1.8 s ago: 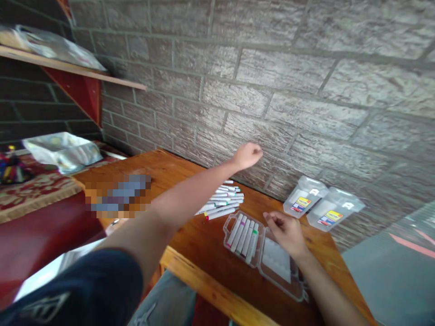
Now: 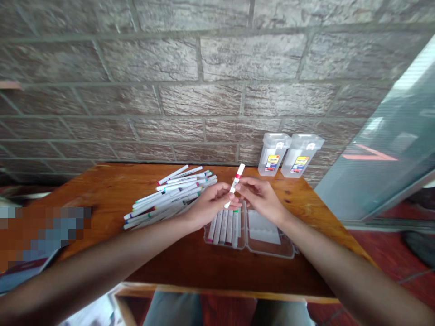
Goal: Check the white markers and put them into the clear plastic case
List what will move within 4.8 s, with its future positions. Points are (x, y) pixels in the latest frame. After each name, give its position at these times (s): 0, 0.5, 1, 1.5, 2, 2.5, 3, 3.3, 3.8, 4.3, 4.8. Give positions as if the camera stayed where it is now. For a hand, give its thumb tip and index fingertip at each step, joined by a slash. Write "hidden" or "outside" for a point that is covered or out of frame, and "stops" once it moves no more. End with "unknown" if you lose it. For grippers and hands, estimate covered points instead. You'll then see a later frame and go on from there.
white marker with red band: (235, 186) (235, 190) (239, 195) (238, 201) (231, 189) (234, 188) (235, 186) (237, 185) (231, 182) stops
left hand: (240, 195)/(236, 195) (220, 187)/(225, 180) (222, 193)/(230, 189) (225, 201)/(229, 200) (215, 185)/(220, 184) (217, 189)/(221, 185) (222, 192)/(224, 182) (219, 188)/(224, 181) (216, 179)/(218, 178) (219, 182)/(220, 181) (217, 181)/(220, 181)
right hand: (235, 187)/(232, 188) (236, 192)/(233, 200) (235, 195)/(245, 207) (234, 203)/(237, 209) (238, 189)/(240, 191) (238, 187)/(242, 189) (240, 183)/(244, 187) (241, 182)/(245, 184) (240, 183)/(241, 181) stops

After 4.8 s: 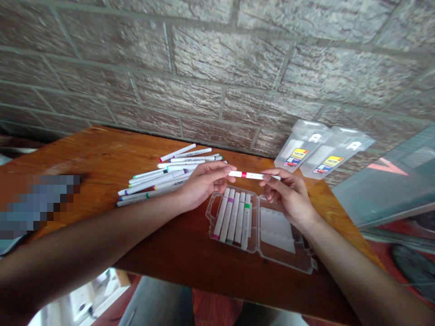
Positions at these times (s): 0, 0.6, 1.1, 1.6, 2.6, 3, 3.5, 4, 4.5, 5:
left hand: (234, 171)/(236, 170) (237, 176)/(240, 175) (237, 179)/(241, 178) (238, 180)/(241, 179) (241, 190)/(244, 175) (241, 182)/(243, 173) (236, 174)/(240, 177) (238, 179)/(241, 178) (241, 189)/(242, 175) (240, 186)/(242, 176)

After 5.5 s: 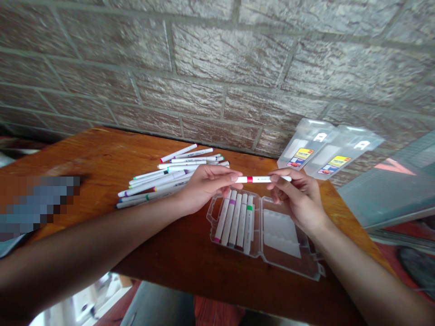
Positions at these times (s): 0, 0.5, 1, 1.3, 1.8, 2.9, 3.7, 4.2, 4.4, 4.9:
white marker with red band: (260, 179) (257, 180) (256, 182) (255, 183) (253, 185) (253, 197) (251, 192) (247, 185) (246, 183) (244, 181)
left hand: (242, 178)/(243, 176) (240, 178)/(239, 176) (243, 184)/(240, 181) (243, 184)/(239, 182) (243, 184)/(241, 184) (245, 200)/(249, 201) (246, 190)/(244, 193) (239, 179)/(236, 185) (236, 175)/(234, 182) (233, 170)/(231, 178)
right hand: (272, 177)/(270, 176) (267, 179)/(267, 178) (266, 180)/(265, 180) (264, 182)/(263, 182) (260, 184)/(259, 185) (245, 202)/(250, 202) (250, 199)/(251, 193) (261, 188)/(258, 186) (263, 187)/(259, 183) (270, 191)/(260, 181)

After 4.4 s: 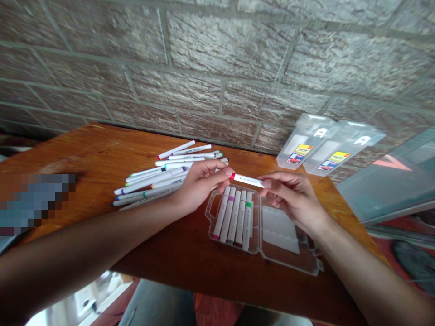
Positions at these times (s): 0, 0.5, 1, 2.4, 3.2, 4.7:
white marker with red band: (245, 179) (243, 178) (242, 178) (246, 176) (260, 173) (253, 176)
left hand: (235, 171)/(233, 179) (232, 167)/(229, 175) (232, 167)/(229, 174) (236, 168)/(234, 174) (237, 177)/(247, 168) (240, 177)/(241, 174)
right hand: (262, 183)/(258, 180) (269, 187)/(259, 178) (269, 193)/(258, 179) (263, 180)/(259, 176) (275, 169)/(272, 169) (272, 174)/(271, 176)

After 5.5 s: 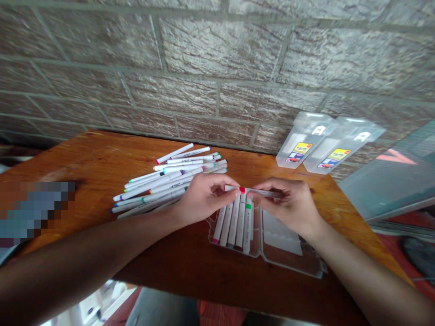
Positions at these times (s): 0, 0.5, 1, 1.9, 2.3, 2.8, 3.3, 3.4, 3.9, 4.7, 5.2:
white marker with red band: (251, 191) (252, 194) (252, 193) (245, 178) (244, 176) (243, 175) (243, 175) (243, 175) (245, 176) (256, 176) (258, 177)
left hand: (241, 193)/(241, 194) (241, 199)/(244, 198) (240, 193)/(241, 194) (232, 173)/(233, 179) (230, 171)/(231, 175) (231, 170)/(230, 174) (231, 170)/(229, 176) (231, 169)/(229, 177) (232, 170)/(230, 180) (232, 176)/(244, 171) (239, 184)/(251, 173)
right hand: (248, 197)/(251, 195) (244, 199)/(252, 199) (247, 198)/(249, 199) (263, 182)/(259, 177) (269, 178)/(261, 171) (273, 178)/(262, 170) (276, 178)/(262, 169) (276, 177)/(262, 168) (270, 178)/(261, 171) (273, 171)/(268, 169) (272, 170)/(267, 169)

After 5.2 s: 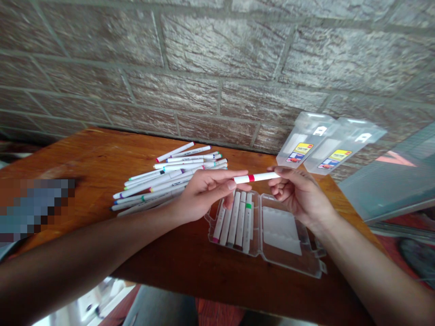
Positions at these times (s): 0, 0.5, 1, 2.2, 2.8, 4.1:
white marker with red band: (259, 177) (259, 178) (256, 177) (251, 179) (251, 184) (251, 194)
left hand: (240, 183)/(251, 173) (243, 187)/(252, 175) (237, 177)/(247, 175) (241, 181)/(240, 178) (242, 186)/(237, 184) (245, 196)/(241, 196)
right hand: (273, 169)/(268, 169) (274, 170)/(269, 170) (275, 170)/(271, 169) (268, 177)/(265, 174) (256, 188)/(257, 181) (247, 198)/(246, 195)

